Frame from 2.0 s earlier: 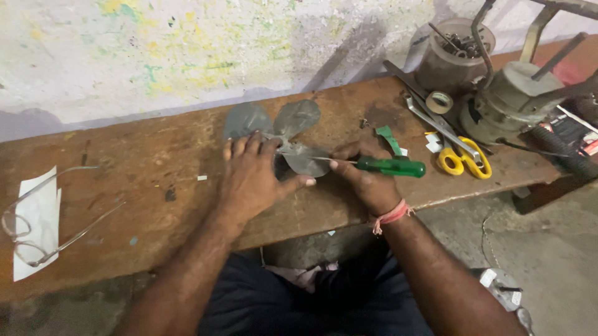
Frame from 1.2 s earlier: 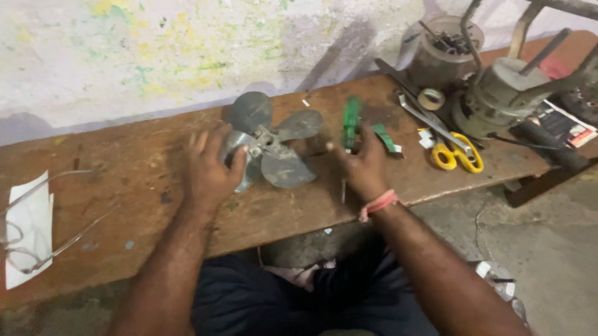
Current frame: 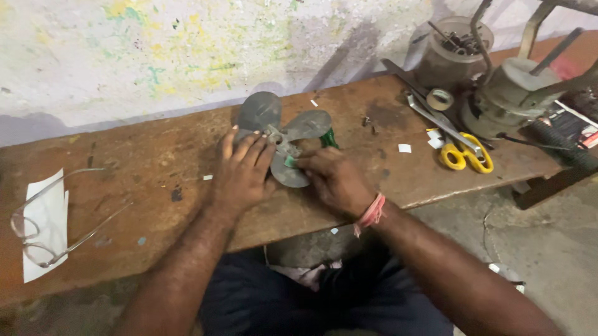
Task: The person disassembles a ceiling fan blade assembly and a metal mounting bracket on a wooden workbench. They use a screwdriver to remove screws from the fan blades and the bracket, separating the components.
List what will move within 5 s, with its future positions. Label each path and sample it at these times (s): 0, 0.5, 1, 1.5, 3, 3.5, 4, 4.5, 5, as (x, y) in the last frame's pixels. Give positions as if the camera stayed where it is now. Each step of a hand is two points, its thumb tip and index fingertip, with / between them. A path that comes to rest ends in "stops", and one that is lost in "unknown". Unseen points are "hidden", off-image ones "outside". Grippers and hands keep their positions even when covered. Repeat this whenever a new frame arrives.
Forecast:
left hand: (274, 177)/(272, 143) (267, 172)/(270, 147) (266, 169)/(270, 148) (266, 169)/(269, 147) (262, 167)/(267, 147) (264, 174)/(266, 147) (264, 164)/(266, 143) stops
right hand: (310, 174)/(299, 163) (310, 170)/(303, 165) (305, 169)/(299, 166) (304, 170)/(303, 164) (311, 169)/(299, 159) (307, 181)/(298, 177) (312, 178)/(308, 173) (319, 179)/(311, 173) (321, 165)/(319, 159)

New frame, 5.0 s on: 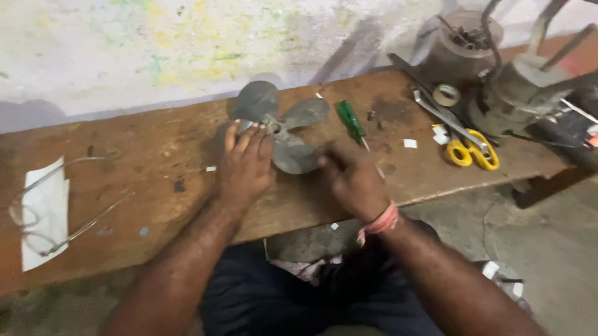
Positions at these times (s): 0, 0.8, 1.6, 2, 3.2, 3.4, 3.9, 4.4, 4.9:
left hand: (270, 157)/(270, 134) (273, 160)/(273, 136) (401, 259)/(417, 227) (472, 292)/(485, 260) (250, 142)/(249, 142) (279, 124)/(261, 98) (299, 132)/(274, 109) (265, 117)/(252, 104) (261, 143)/(249, 132)
right hand: (324, 159)/(322, 154) (307, 152)/(298, 143) (321, 152)/(313, 143) (316, 153)/(305, 142) (329, 132)/(327, 117) (324, 132)/(319, 127) (332, 131)/(326, 132) (313, 156)/(312, 137) (311, 158)/(310, 137)

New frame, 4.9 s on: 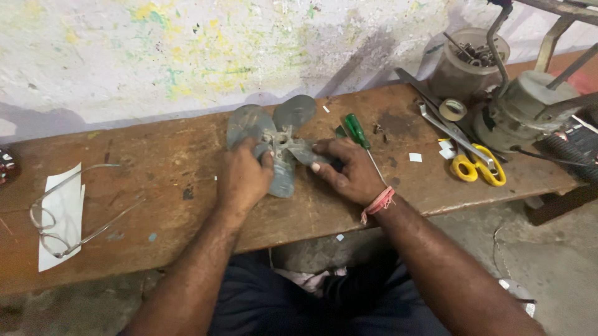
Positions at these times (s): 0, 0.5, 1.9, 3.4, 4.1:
gray four-blade metal fan: (280, 142) (262, 141) (184, 147) (169, 144) (169, 144)
metal ring bracket with four legs: (553, 25) (553, 25) (553, 25) outside (313, 98)
left hand: (269, 154)/(257, 142) (242, 150)/(237, 143) (286, 163)/(263, 110) (238, 180)/(239, 159) (257, 154)/(255, 134)
right hand: (317, 169)/(317, 149) (315, 166)/(319, 148) (507, 140)/(516, 123) outside (444, 10)/(387, 71)

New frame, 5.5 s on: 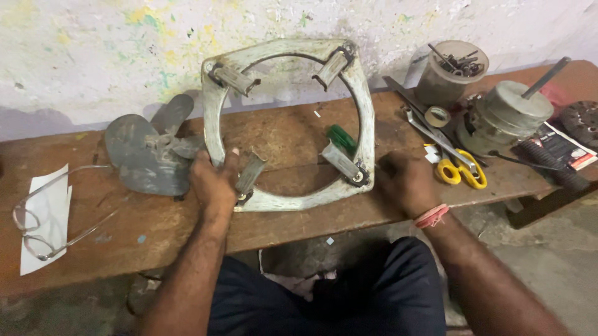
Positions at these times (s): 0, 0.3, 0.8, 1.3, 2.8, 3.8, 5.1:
green-handled screwdriver: (349, 146) (389, 153) (390, 153) (399, 151) (418, 140) (434, 120) (384, 142)
metal ring bracket with four legs: (290, 126) (289, 129) (294, 142) (302, 145) (301, 137) (298, 145) (300, 144)
left hand: (234, 152)/(221, 158) (237, 152)/(224, 158) (247, 159)/(234, 161) (249, 159)/(237, 162) (364, 149)/(358, 150) (341, 177)/(347, 167) (346, 180)/(353, 173)
right hand: (378, 172)/(383, 165) (399, 172)/(404, 171) (399, 172)/(408, 165) (407, 165)/(412, 153) (422, 158)/(425, 173) (429, 144)/(429, 117) (384, 138)/(385, 92)

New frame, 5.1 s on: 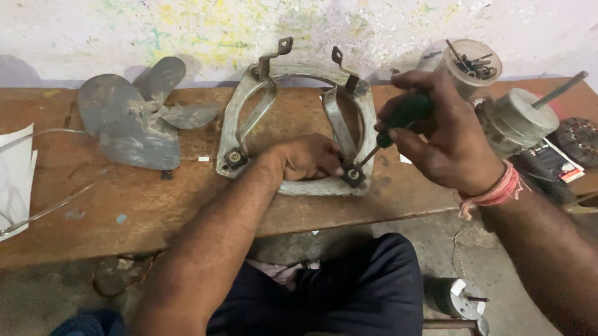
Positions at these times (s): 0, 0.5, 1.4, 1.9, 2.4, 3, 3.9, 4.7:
green-handled screwdriver: (388, 136) (386, 142) (386, 136) (375, 137) (376, 135) (377, 146) (409, 158) (455, 181)
metal ring bracket with four legs: (296, 129) (294, 130) (294, 130) (295, 128) (295, 128) (294, 127) (309, 88) (321, 74)
left hand: (339, 171)/(347, 165) (339, 173)/(347, 168) (334, 178)/(348, 169) (331, 176)/(348, 167) (330, 174)/(347, 165) (329, 175)/(347, 164) (348, 133)/(344, 128) (321, 103)/(332, 94)
right hand: (392, 133)/(401, 84) (382, 125)/(378, 121) (405, 58)/(374, 99) (356, 99)/(388, 97) (383, 114)/(405, 106) (367, 130)/(362, 133) (411, 162)/(413, 152) (347, 121)/(340, 103)

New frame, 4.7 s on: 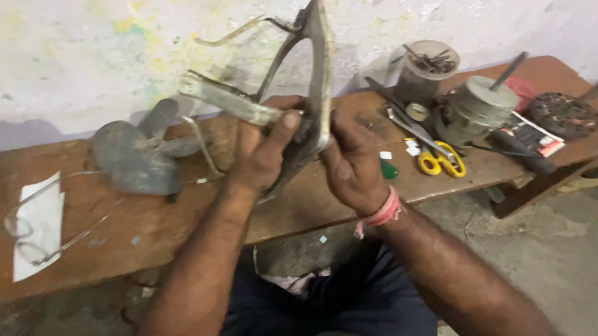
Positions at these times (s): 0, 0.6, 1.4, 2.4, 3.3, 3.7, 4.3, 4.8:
green-handled screwdriver: (385, 168) (385, 168) (385, 168) (385, 168) (373, 149) (371, 145) (378, 140) (358, 158)
metal ring bracket with four legs: (294, 93) (288, 88) (298, 88) (268, 106) (264, 118) (266, 107) (263, 109) (282, 124)
left hand: (291, 117)/(304, 108) (310, 120)/(273, 83) (307, 135)/(292, 96) (277, 148)/(235, 124) (297, 153)/(304, 122) (313, 116)/(329, 107) (313, 81)/(326, 57) (306, 93)/(324, 70)
right hand: (319, 129)/(311, 115) (310, 80)/(301, 83) (313, 110)/(304, 104) (278, 134)/(265, 118) (348, 166)/(330, 142) (369, 155)/(369, 136) (385, 149)/(383, 138) (359, 184)/(366, 161)

